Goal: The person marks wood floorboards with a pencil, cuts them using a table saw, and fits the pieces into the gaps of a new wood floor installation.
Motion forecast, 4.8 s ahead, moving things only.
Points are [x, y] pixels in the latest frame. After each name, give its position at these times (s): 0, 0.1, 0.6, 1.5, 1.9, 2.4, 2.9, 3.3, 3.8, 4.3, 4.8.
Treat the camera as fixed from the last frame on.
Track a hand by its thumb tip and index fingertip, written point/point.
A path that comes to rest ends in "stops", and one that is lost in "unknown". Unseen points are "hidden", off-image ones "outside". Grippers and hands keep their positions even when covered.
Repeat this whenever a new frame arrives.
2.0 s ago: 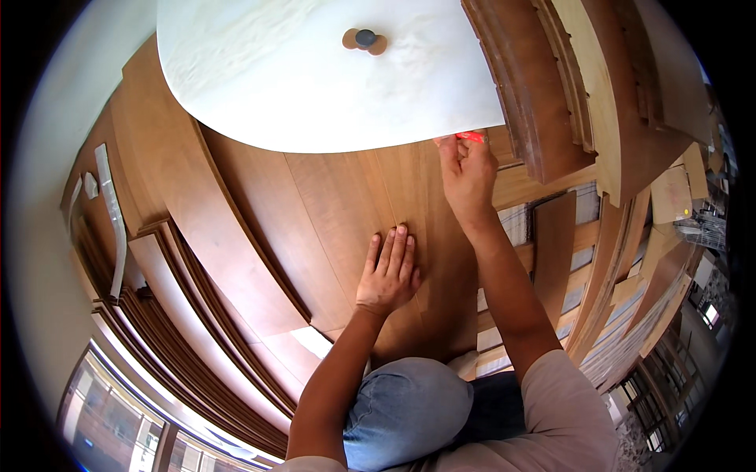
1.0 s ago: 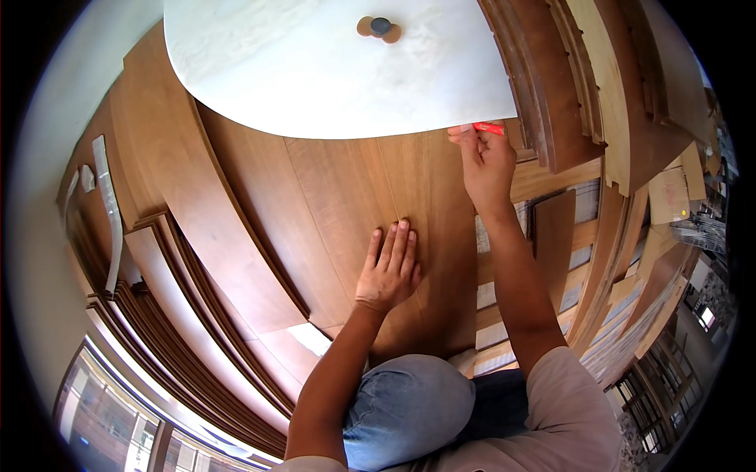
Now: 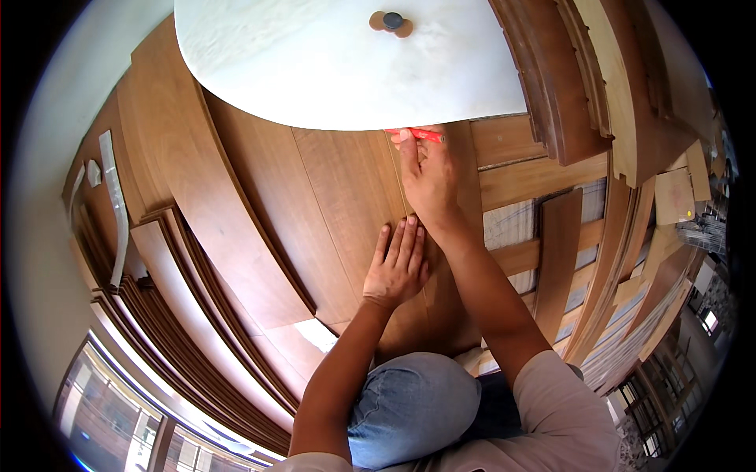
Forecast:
red pencil: [421, 135] [430, 138] [452, 137] [500, 233] [574, 371] hidden outside outside outside outside outside
short wooden floorboard: [449, 236] [445, 241] [443, 232] [446, 220] [555, 359] hidden outside outside outside outside outside
left hand: [423, 262]/[419, 230] [423, 262]/[418, 230] [423, 261]/[419, 228] [427, 262]/[406, 222] [540, 407]/[531, 358] unknown
right hand: [403, 137]/[410, 131] [412, 137]/[419, 131] [451, 139]/[451, 136] [480, 241]/[478, 233] [556, 386]/[553, 371] unknown

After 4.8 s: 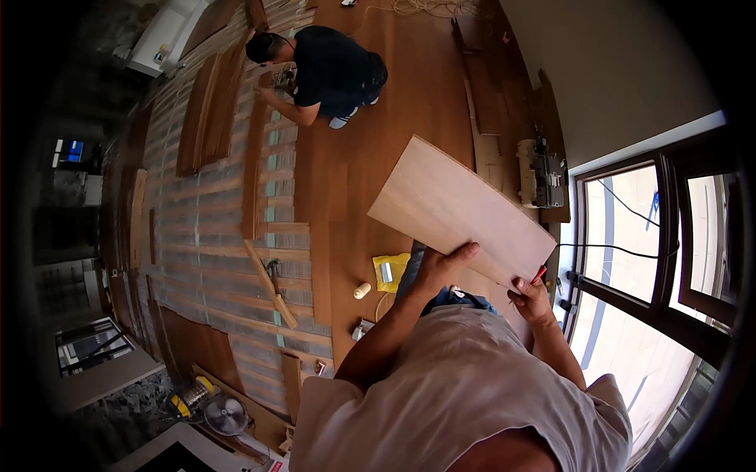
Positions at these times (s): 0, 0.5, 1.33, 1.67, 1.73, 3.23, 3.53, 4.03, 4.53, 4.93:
red pencil: [539, 275] [539, 172] outside hidden hidden outside outside outside outside hidden
short wooden floorboard: [462, 214] [401, 24] outside outside outside outside outside outside outside outside
left hand: [474, 246]/[472, 236] [412, 39]/[411, 39] outside outside outside outside outside outside unknown
right hand: [520, 280]/[519, 268] [527, 171]/[524, 175] outside [486, 27]/[483, 32] [484, 23]/[481, 28] outside outside outside outside unknown

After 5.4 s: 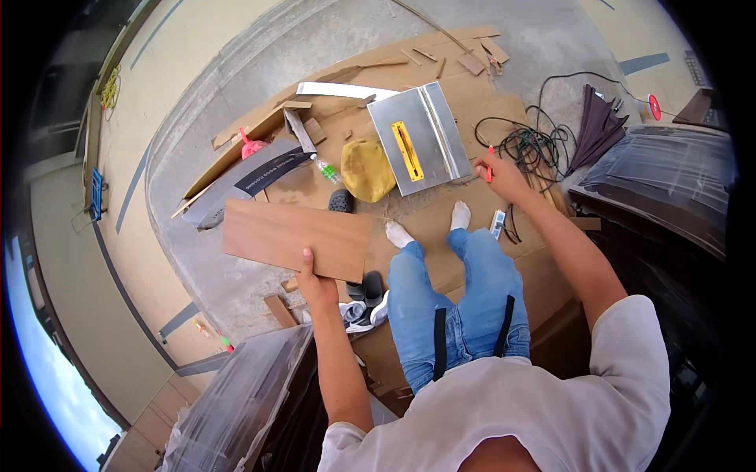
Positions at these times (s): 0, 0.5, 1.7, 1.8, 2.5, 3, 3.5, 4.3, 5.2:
red pencil: [489, 166] [415, 128] hidden hidden [476, 73] hidden hidden hidden hidden
short wooden floorboard: [297, 238] [314, 169] [364, 121] [365, 120] [431, 81] [436, 93] [433, 99] [434, 102] [434, 105]
left hand: [309, 251]/[301, 240] [317, 177]/[312, 171] [362, 126]/[351, 114] [361, 125]/[351, 113] [422, 85]/[416, 71] [393, 95]/[389, 89] [389, 99]/[386, 96] stops
right hand: [479, 170]/[479, 165] [414, 132]/[405, 130] [428, 70]/[421, 79] [426, 71]/[421, 81] [464, 66]/[460, 57] [461, 87]/[464, 83] [458, 94]/[460, 87] [460, 99]/[463, 91] [460, 101]/[464, 94]

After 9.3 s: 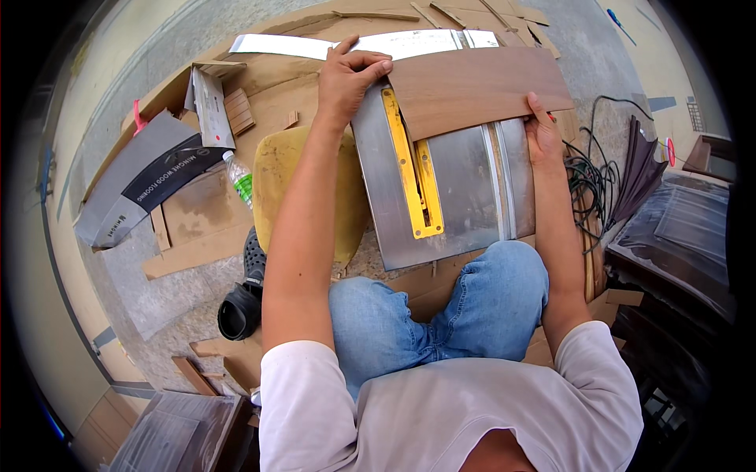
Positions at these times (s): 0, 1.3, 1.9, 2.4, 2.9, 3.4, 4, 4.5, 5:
red pencil: [552, 118] [554, 122] [465, 121] [283, 152] [329, 130] [337, 119] [340, 130] [343, 136] [346, 144]
short wooden floorboard: [481, 90] [483, 94] [441, 17] [239, 88] [283, 125] [298, 122] [299, 129] [301, 135] [303, 143]
left hand: [390, 65]/[387, 61] [393, 70]/[390, 65] [407, 16]/outside [268, 124]/[294, 99] [311, 139]/[326, 119] [319, 137]/[332, 125] [324, 140]/[332, 126] [327, 147]/[336, 133] [329, 154]/[338, 141]
right hand: [533, 96]/[530, 86] [535, 99]/[533, 89] outside [273, 170]/[257, 132] [324, 148]/[314, 113] [331, 137]/[324, 106] [336, 142]/[325, 113] [338, 149]/[329, 120] [341, 157]/[330, 128]

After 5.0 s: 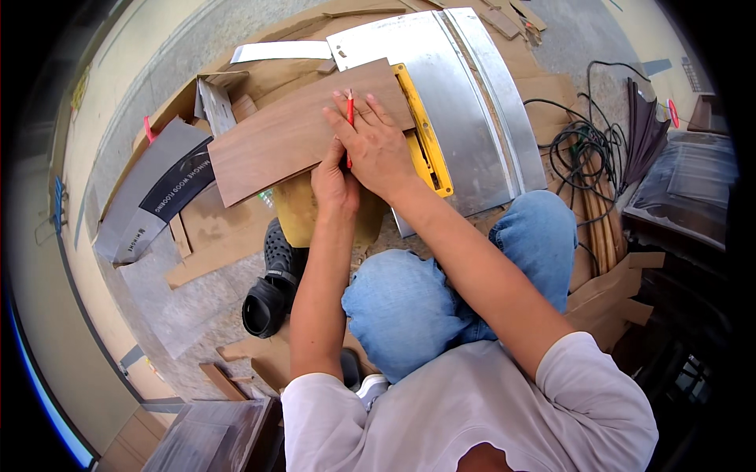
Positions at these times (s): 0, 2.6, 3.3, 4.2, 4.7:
short wooden floorboard: [311, 129] [317, 162] stops
left hand: [336, 137]/[343, 126] [346, 175]/[350, 162] stops

